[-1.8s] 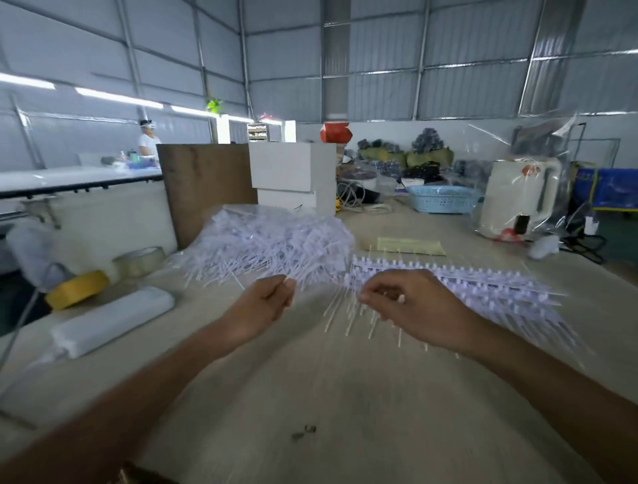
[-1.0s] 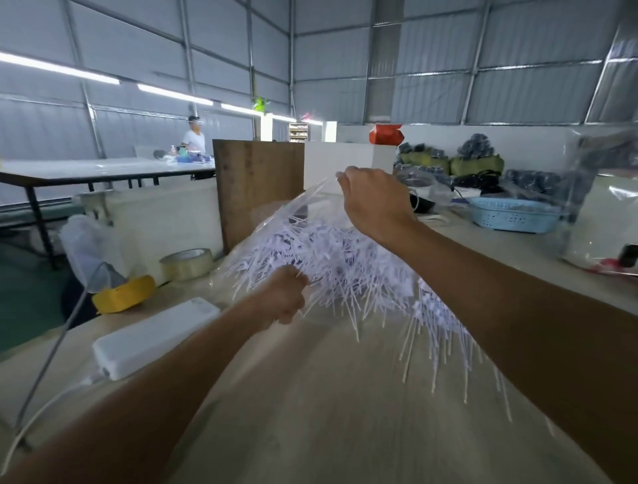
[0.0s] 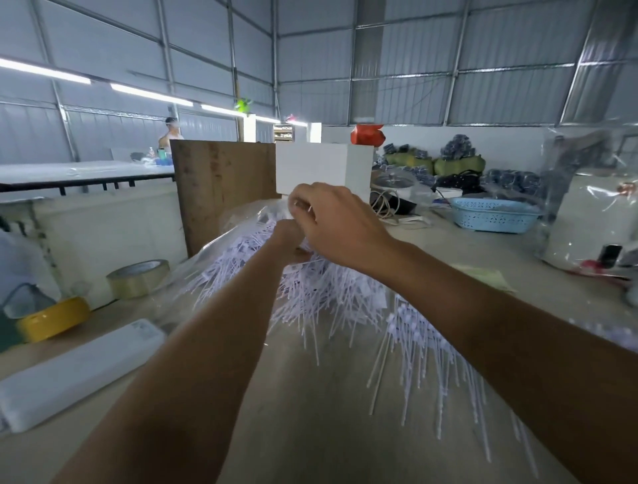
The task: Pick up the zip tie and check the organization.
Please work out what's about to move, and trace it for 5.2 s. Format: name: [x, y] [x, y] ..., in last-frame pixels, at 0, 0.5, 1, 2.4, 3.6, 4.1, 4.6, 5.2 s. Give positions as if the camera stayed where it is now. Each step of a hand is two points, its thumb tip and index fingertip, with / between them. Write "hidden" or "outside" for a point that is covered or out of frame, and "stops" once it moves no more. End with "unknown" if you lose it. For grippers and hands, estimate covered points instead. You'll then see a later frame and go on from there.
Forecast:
clear plastic bag of white zip ties: [274, 261] [297, 275] stops
strip of joined white zip ties: hidden hidden hidden [541, 307] [571, 369] outside outside outside
right hand: [295, 203]/[291, 206] [548, 377]/[520, 366] outside outside outside outside outside outside

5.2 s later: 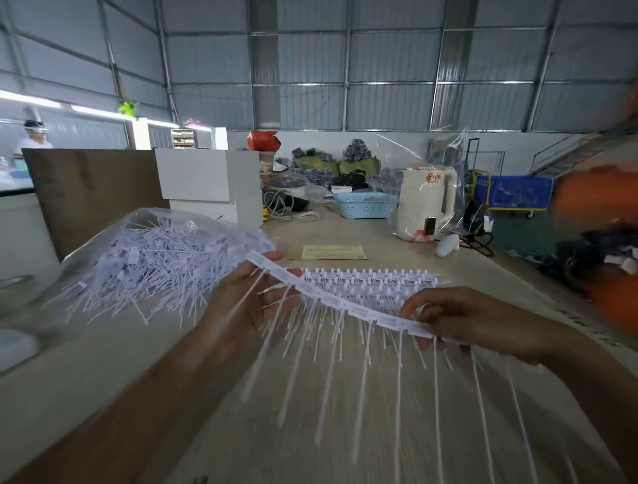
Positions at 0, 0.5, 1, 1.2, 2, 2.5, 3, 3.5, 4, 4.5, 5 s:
strip of joined white zip ties: [374, 316] [366, 344] [400, 356] [402, 356] [391, 356] [370, 369] [364, 367] [386, 355] [390, 358] [379, 361] [367, 389]
bunch of separated white zip ties: hidden hidden hidden hidden hidden hidden [249, 284] [267, 293] [275, 292] [278, 290] [273, 284]
left hand: [272, 268]/[285, 259] [287, 309]/[292, 303] [297, 312]/[295, 312] [300, 304]/[301, 309] [276, 320]/[285, 312] [280, 303]/[278, 286] [267, 306]/[262, 280] [272, 274]/[289, 287] [282, 278]/[291, 283] [298, 285]/[294, 322] [289, 283]/[276, 325]
right hand: [424, 322]/[404, 320] [392, 316]/[377, 318] [303, 325]/[305, 331] [305, 327]/[305, 326] [281, 342]/[284, 333] [272, 320]/[272, 324] [278, 326]/[265, 314] [284, 313]/[292, 301] [287, 302]/[290, 299] [293, 298]/[287, 294] [291, 318]/[308, 328]

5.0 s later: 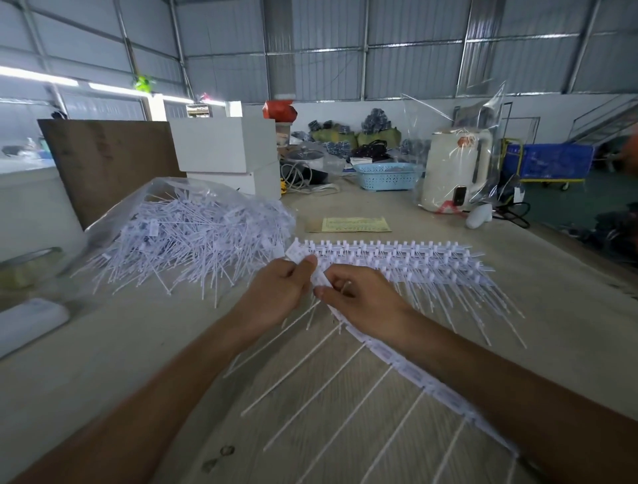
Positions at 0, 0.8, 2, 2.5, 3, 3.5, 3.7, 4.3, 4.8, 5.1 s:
strip of joined white zip ties: [399, 363] [403, 368] [405, 286] [414, 303] [417, 323] [418, 329] [418, 328] [414, 299] [407, 314] [416, 308]
bunch of separated white zip ties: [297, 252] [296, 249] [274, 266] [289, 243] [301, 249] [297, 247] [291, 246] [283, 247] [245, 214] [273, 228]
left hand: [314, 252]/[302, 296] [311, 248]/[281, 281] [285, 255]/[258, 270] [304, 242]/[312, 281] [323, 245]/[313, 287] [319, 245]/[313, 293] [313, 241]/[307, 290] [311, 247]/[285, 274] [264, 211]/[252, 256] [297, 228]/[295, 264]
right hand: [316, 289]/[335, 300] [320, 288]/[309, 286] [347, 270]/[327, 262] [351, 277]/[341, 273] [338, 283]/[331, 279] [333, 280]/[343, 298] [334, 275]/[343, 292] [335, 272]/[354, 287] [342, 284]/[347, 304] [350, 263]/[346, 281]

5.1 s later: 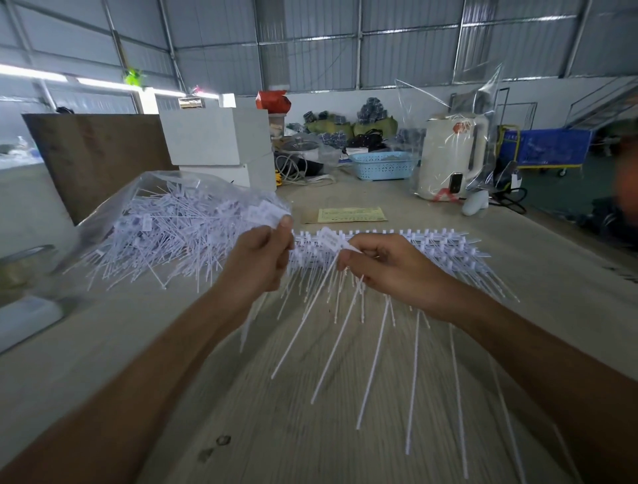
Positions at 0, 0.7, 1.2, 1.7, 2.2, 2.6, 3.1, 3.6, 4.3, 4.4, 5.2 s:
strip of joined white zip ties: [411, 294] [410, 325] [405, 324] [404, 307] [415, 299] [418, 306] [400, 305] [391, 307] [385, 303] [389, 303] [414, 303]
bunch of separated white zip ties: [265, 218] [298, 234] [304, 237] [303, 239] [314, 245] [299, 227] [309, 240] [300, 233] [295, 231] [298, 231] [323, 242]
left hand: [290, 217]/[288, 253] [323, 244]/[294, 271] [334, 249]/[327, 280] [319, 249]/[308, 279] [315, 261]/[320, 249] [315, 228]/[314, 268] [330, 243]/[332, 277] [322, 235]/[315, 274] [318, 238]/[311, 269] [317, 239]/[308, 268] [340, 261]/[303, 279]
right hand: [344, 252]/[340, 269] [326, 271]/[335, 282] [328, 263]/[332, 272] [342, 275]/[342, 294] [347, 269]/[358, 294] [356, 279]/[351, 295] [334, 270]/[341, 283] [328, 254]/[351, 271] [328, 263]/[342, 281] [330, 266]/[348, 286] [359, 289]/[352, 304]

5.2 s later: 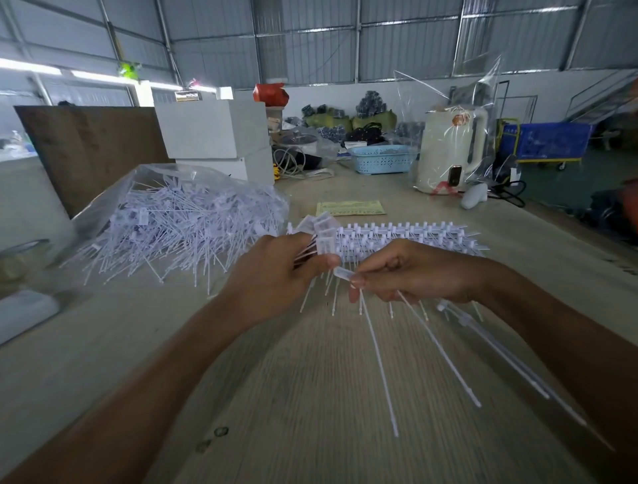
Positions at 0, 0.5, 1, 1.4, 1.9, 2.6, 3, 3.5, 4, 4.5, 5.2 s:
strip of joined white zip ties: [411, 294] [403, 294] [389, 287] [378, 283] [368, 286] [375, 275] [384, 265] [434, 216] [367, 279] [361, 284] [358, 284]
bunch of separated white zip ties: [319, 234] [309, 225] [285, 218] [295, 219] [286, 216] [293, 214] [297, 215] [262, 188] [296, 212] [301, 216] [293, 220]
left hand: [336, 253]/[299, 271] [334, 240]/[314, 272] [311, 222]/[307, 253] [320, 225]/[303, 264] [314, 224]/[288, 259] [327, 227]/[322, 254] [324, 228]/[318, 256] [284, 204]/[290, 224] [318, 211]/[312, 261] [320, 234]/[309, 262] [319, 234]/[297, 260]
right hand: [356, 280]/[348, 296] [348, 282]/[336, 289] [334, 258]/[334, 275] [329, 255]/[336, 271] [324, 248]/[338, 271] [333, 239]/[343, 264] [338, 238]/[340, 240] [402, 191]/[385, 207] [336, 258]/[342, 235] [334, 267]/[334, 281] [336, 259]/[351, 272]

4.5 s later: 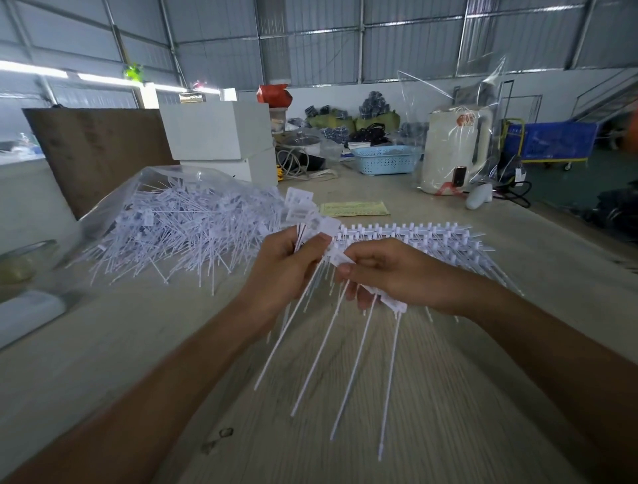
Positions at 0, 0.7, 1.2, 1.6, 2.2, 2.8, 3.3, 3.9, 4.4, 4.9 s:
strip of joined white zip ties: [367, 284] [364, 285] [384, 280] [381, 287] [368, 303] [366, 316] [366, 307] [357, 297] [366, 286] [363, 295]
bunch of separated white zip ties: [307, 217] [299, 220] [314, 220] [323, 235] [321, 243] [293, 232] [338, 242] [327, 240] [339, 247] [339, 250]
left hand: [325, 234]/[314, 263] [325, 235]/[303, 261] [337, 240]/[336, 259] [334, 253]/[326, 272] [328, 260]/[306, 279] [296, 244]/[283, 255] [347, 259]/[338, 282] [338, 263]/[326, 280] [355, 270]/[338, 286] [343, 274]/[335, 292]
right hand: [339, 267]/[340, 282] [342, 259]/[357, 273] [345, 255]/[337, 265] [346, 269]/[336, 277] [337, 279]/[328, 287] [334, 300]/[326, 310] [346, 279]/[350, 265] [345, 286]/[363, 308] [352, 272]/[370, 299] [343, 276]/[363, 306]

